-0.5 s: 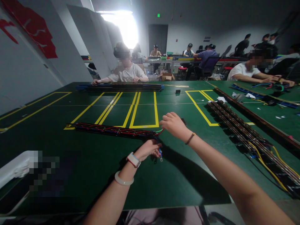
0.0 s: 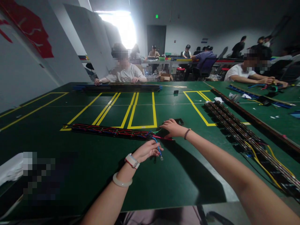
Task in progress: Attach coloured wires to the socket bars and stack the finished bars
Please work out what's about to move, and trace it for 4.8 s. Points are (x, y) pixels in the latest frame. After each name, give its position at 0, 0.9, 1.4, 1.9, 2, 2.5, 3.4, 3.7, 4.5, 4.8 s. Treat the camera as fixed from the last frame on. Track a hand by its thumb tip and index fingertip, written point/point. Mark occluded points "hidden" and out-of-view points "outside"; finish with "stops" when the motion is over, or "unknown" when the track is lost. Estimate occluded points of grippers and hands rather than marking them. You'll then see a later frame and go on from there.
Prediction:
right hand: (165, 139)/(160, 129) (163, 145)/(162, 144) (166, 143)/(160, 143) (162, 133)/(163, 135) (160, 132)/(161, 133) (157, 131)/(157, 132) (164, 131)/(160, 132) (150, 123)/(151, 125) (165, 135)/(163, 134) (164, 135)/(162, 135)

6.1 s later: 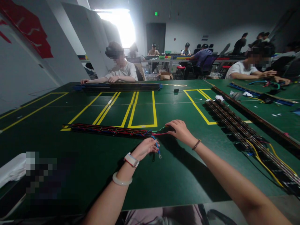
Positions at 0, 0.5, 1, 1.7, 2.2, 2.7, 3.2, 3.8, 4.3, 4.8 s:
right hand: (168, 132)/(166, 125) (168, 138)/(161, 128) (167, 139)/(163, 137) (163, 146)/(164, 146) (168, 143)/(163, 143) (164, 130)/(166, 130) (162, 129)/(163, 128) (164, 141)/(159, 139) (150, 124)/(151, 128) (159, 131)/(156, 127)

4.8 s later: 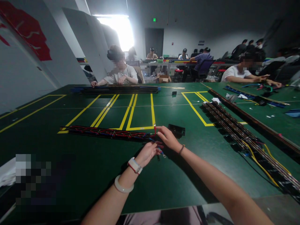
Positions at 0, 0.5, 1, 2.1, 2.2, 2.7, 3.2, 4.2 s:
socket bar with red, blue and green wires and black end cap: (111, 134) (111, 133) (111, 133) (111, 134) (110, 134) (108, 136) (107, 133) (127, 110)
left hand: (158, 143)/(161, 144) (157, 143)/(156, 148) (155, 141)/(152, 149) (147, 136)/(147, 129) (147, 136)/(147, 130) (140, 133)/(141, 126) (143, 134)/(143, 127) (147, 135)/(149, 133)
right hand: (158, 132)/(154, 129) (162, 135)/(159, 132) (162, 135)/(159, 132) (161, 140)/(156, 138) (161, 139)/(157, 139) (145, 140)/(147, 131) (145, 130)/(151, 125) (155, 113)/(155, 107)

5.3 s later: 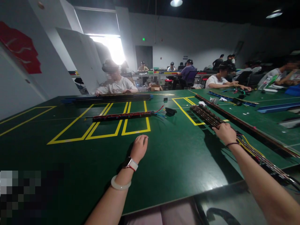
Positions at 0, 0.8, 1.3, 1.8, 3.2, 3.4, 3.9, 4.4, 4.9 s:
socket bar with yellow wires: hidden (122, 132) (109, 138) (113, 138) (116, 136) stops
left hand: (147, 139)/(149, 138) (156, 152)/(154, 157) (156, 151)/(153, 158) (159, 145)/(158, 156) (148, 138)/(153, 141) (149, 140)/(152, 143) (148, 140)/(151, 143) (148, 138)/(150, 144) (149, 146)/(146, 153)

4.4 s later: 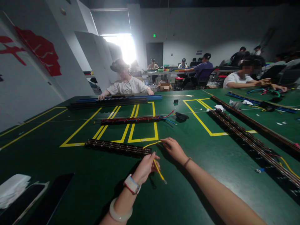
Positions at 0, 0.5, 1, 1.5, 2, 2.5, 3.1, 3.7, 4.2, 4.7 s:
left hand: (156, 152)/(158, 158) (157, 161)/(153, 168) (157, 159)/(151, 170) (169, 160)/(165, 172) (180, 158)/(176, 172) (167, 152)/(173, 161) (159, 147)/(160, 149) (159, 147)/(162, 149) (158, 147)/(161, 152) (160, 148)/(164, 152)
right hand: (164, 144)/(161, 141) (166, 144)/(162, 141) (165, 144)/(162, 141) (158, 157)/(154, 145) (161, 155)/(157, 154) (159, 147)/(159, 149) (161, 154)/(159, 151) (163, 150)/(162, 150) (159, 139)/(156, 138) (163, 144)/(160, 141)

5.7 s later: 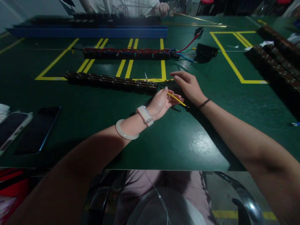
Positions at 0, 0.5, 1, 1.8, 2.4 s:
left hand: (168, 88)/(173, 92) (168, 88)/(173, 92) (170, 88)/(175, 90) (165, 97)/(159, 106) (177, 104)/(169, 109)
right hand: (174, 77)/(169, 75) (171, 80)/(166, 76) (166, 88)/(163, 83) (166, 88)/(164, 85) (167, 82)/(167, 81)

